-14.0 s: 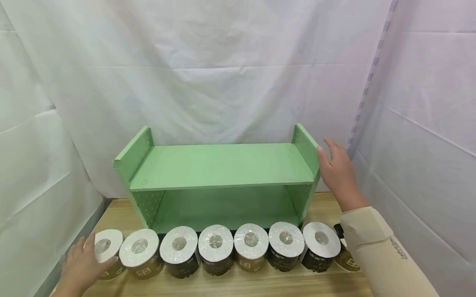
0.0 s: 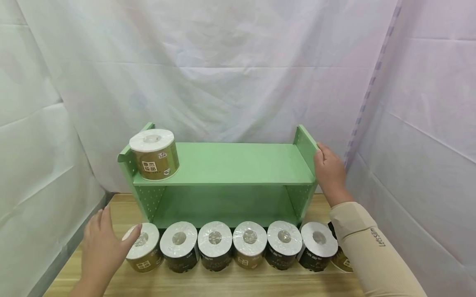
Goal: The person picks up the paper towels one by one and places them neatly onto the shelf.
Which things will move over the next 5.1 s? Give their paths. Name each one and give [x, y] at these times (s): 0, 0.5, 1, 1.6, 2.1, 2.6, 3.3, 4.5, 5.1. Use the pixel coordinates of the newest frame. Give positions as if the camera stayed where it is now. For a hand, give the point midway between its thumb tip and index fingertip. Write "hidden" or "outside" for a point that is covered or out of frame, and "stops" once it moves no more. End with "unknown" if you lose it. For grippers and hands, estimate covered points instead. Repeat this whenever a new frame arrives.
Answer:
left hand: [119, 218] [121, 232] [124, 242] [134, 248] [135, 250] [136, 250] [136, 250] [136, 249] [130, 251]

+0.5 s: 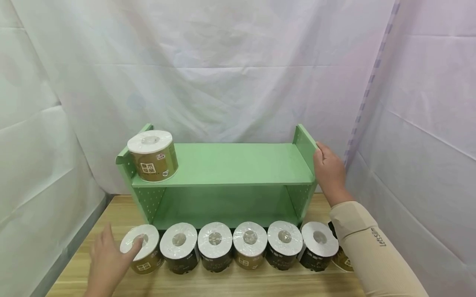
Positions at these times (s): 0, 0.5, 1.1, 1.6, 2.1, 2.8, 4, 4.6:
left hand: [120, 234] [124, 244] [133, 250] [134, 252] [136, 252] [136, 252] [136, 251] [130, 253]

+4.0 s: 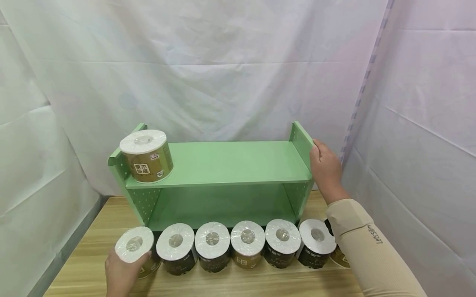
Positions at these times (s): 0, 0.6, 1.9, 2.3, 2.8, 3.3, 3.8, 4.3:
gold-wrapped paper roll: [138, 252] [135, 253] [121, 250] [119, 245] [123, 240] [132, 234] [146, 224] [148, 217]
left hand: [131, 253] [126, 255] [109, 254] [108, 249] [112, 244] [123, 237] [136, 226] [139, 218]

